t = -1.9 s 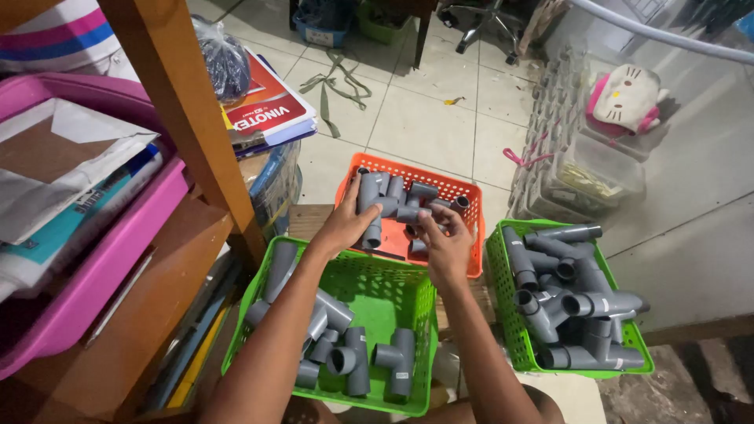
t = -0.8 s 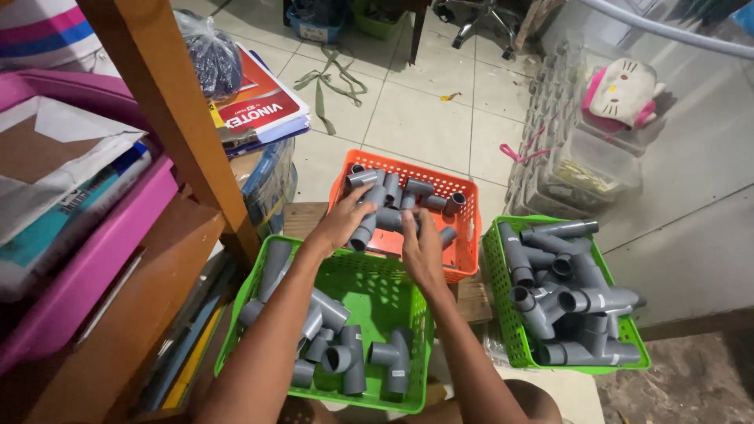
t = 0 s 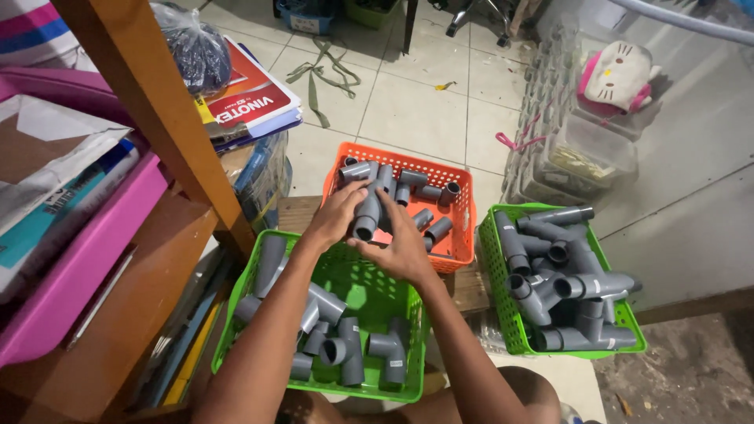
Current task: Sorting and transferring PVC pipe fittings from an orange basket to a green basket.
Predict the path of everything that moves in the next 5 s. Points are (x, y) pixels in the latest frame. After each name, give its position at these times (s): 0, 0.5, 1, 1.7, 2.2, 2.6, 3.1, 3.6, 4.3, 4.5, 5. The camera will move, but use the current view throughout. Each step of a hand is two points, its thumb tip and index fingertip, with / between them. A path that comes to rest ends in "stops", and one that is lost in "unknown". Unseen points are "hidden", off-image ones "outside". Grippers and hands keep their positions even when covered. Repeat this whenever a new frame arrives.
gray PVC tee fitting: (370, 210) (403, 206) (555, 222) (524, 226) stops
gray PVC tee fitting: (394, 347) (394, 347) (394, 347) (394, 347) (394, 347) (376, 343) (394, 220) (363, 206) (367, 206) (373, 206) (376, 204)
short gray PVC pipe: (416, 242) (416, 242) (416, 242) (416, 242) (416, 242) (416, 242) (416, 242) (416, 242) (411, 244) (411, 244) (414, 207)
left hand: (366, 190)/(373, 181) (364, 192)/(369, 186) (368, 198)/(372, 189) (369, 201)/(373, 192) (368, 198)/(371, 191) (369, 201)/(371, 201) (369, 196)/(376, 207) (380, 191)/(366, 189) (377, 209)/(361, 184) (381, 217)/(367, 188) (382, 223)/(374, 196)
right hand: (349, 246)/(377, 185) (375, 261)/(415, 186) (538, 270)/(561, 203) (511, 245)/(526, 217) (421, 292)/(417, 247) (378, 353)/(373, 335) (404, 242)/(411, 205) (417, 205)/(428, 189) (411, 249)/(411, 237) (410, 253)/(406, 239) (414, 203)/(418, 191)

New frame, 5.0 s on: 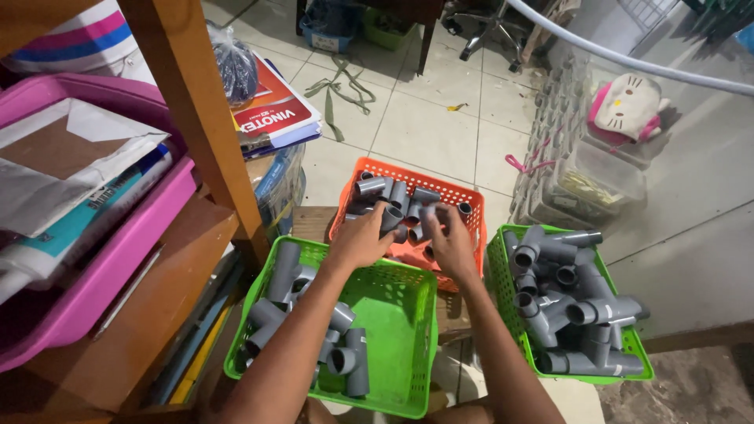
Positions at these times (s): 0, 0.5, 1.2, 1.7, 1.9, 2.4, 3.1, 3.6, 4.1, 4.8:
gray PVC tee fitting: (390, 217) (391, 216) (390, 227) (386, 214) (374, 214) (365, 213) (364, 206) (365, 201) (367, 202) (361, 201)
short gray PVC pipe: (429, 221) (420, 217) (414, 223) hidden hidden hidden hidden hidden hidden hidden
short gray PVC pipe: (448, 244) (448, 244) (448, 244) (446, 242) (445, 242) (443, 241) (402, 221) (397, 219) (396, 218) hidden
left hand: (396, 235)/(388, 209) (391, 235)/(386, 203) (391, 244)/(395, 215) (391, 231)/(385, 201) (384, 213)/(364, 171) (368, 196)/(345, 184) (357, 186)/(331, 187) (354, 187)/(323, 183) (365, 195)/(331, 183) (382, 216)/(338, 174)
right hand: (427, 218)/(430, 207) (415, 209)/(412, 207) (407, 211)/(410, 220) (426, 204)/(421, 197) (412, 219)/(424, 209) (400, 227)/(416, 213) (412, 220)/(414, 206) (405, 220)/(409, 208) (402, 219)/(405, 210) (420, 216)/(419, 211)

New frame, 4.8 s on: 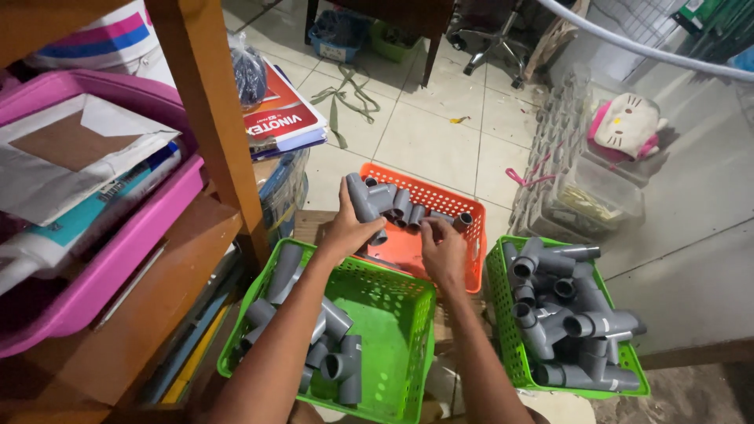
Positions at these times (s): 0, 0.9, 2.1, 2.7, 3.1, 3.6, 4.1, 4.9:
left hand: (387, 222)/(344, 179) (385, 223)/(365, 181) (395, 220)/(372, 187) (396, 209)/(363, 182) (390, 210)/(363, 184) (388, 215)/(368, 185) stops
right hand: (423, 224)/(422, 219) (413, 218)/(427, 207) (408, 226)/(425, 206) (371, 248)/(417, 196) (363, 254)/(409, 194) (365, 258)/(408, 200) (366, 259)/(407, 198) (362, 258)/(399, 201)

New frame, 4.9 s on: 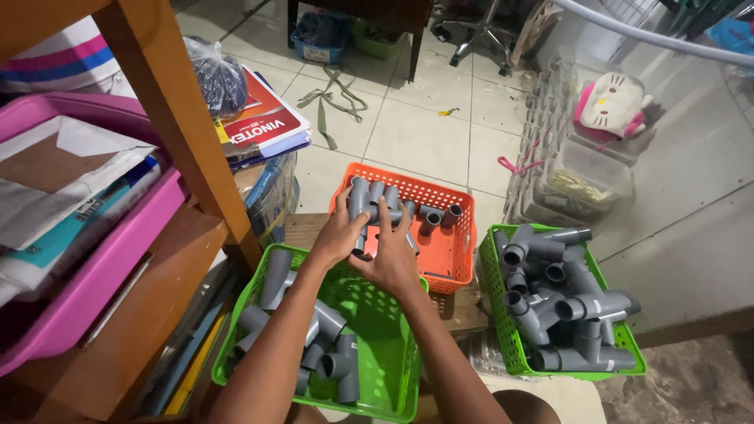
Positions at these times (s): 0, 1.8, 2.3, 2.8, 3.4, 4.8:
gray PVC tee fitting: (360, 211) (367, 229) (366, 227) (370, 226) (379, 222) (371, 229)
left hand: (369, 216)/(351, 187) outside/(476, 389) unknown
right hand: (350, 258)/(382, 198) (341, 255)/(375, 208) (341, 251)/(373, 207) (345, 248)/(376, 209) (350, 252)/(402, 192) (413, 214)/(425, 207)

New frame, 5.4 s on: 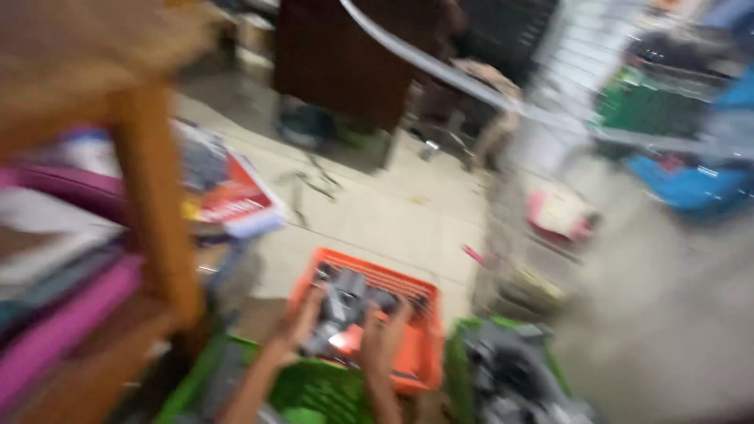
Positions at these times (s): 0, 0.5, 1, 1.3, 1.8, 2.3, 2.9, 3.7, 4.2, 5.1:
gray PVC tee fitting: (339, 316) (343, 316) (343, 316) (348, 310) (358, 310) (419, 340) outside outside outside outside
left hand: (325, 286)/(326, 269) (330, 279)/(337, 287) (327, 279)/(338, 292) (327, 273)/(351, 290) (338, 292)/(350, 299) (329, 287)/(347, 298) (332, 294)/(348, 304) (336, 298)/(349, 306) stops
right hand: (375, 306)/(392, 294) (386, 302)/(396, 295) (379, 298)/(382, 288) (351, 309)/(383, 279) (333, 330)/(363, 285) (411, 356)/(420, 308) outside outside outside outside

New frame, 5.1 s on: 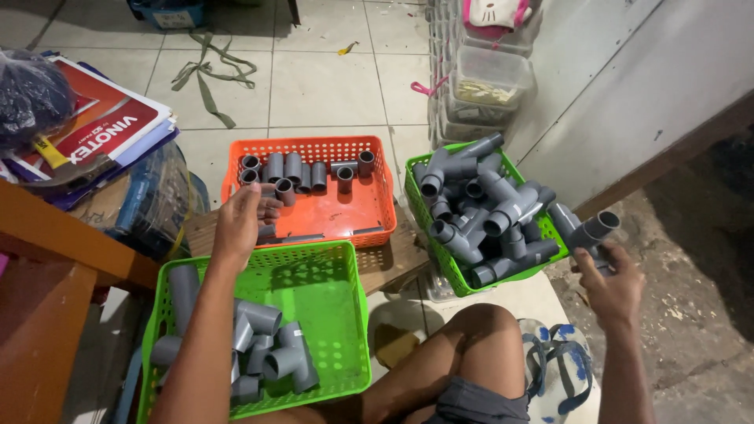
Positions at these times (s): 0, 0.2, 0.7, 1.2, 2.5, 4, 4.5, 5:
gray PVC tee fitting: (582, 236) (578, 240) (562, 227) (564, 241) stops
gray PVC tee fitting: (256, 318) (256, 318) (256, 318) (256, 318) (256, 318) (280, 192) stops
short gray PVC pipe: (345, 179) (345, 179) (345, 179) (345, 179) (345, 179) (341, 169) (345, 172) (292, 172)
left hand: (255, 185)/(275, 189) (255, 185)/(274, 188) (254, 184)/(273, 187) (256, 185)/(275, 188) (278, 193)/(283, 205) (292, 208)/(277, 195) (292, 215)/(277, 191) (295, 212)/(281, 188)
right hand: (581, 255)/(592, 247) (580, 257)/(590, 251) (556, 235)/(577, 229) (628, 251)/(594, 248) (328, 385)/(313, 373) (334, 176)/(334, 152) (343, 174)/(349, 158) (303, 160)/(295, 142)

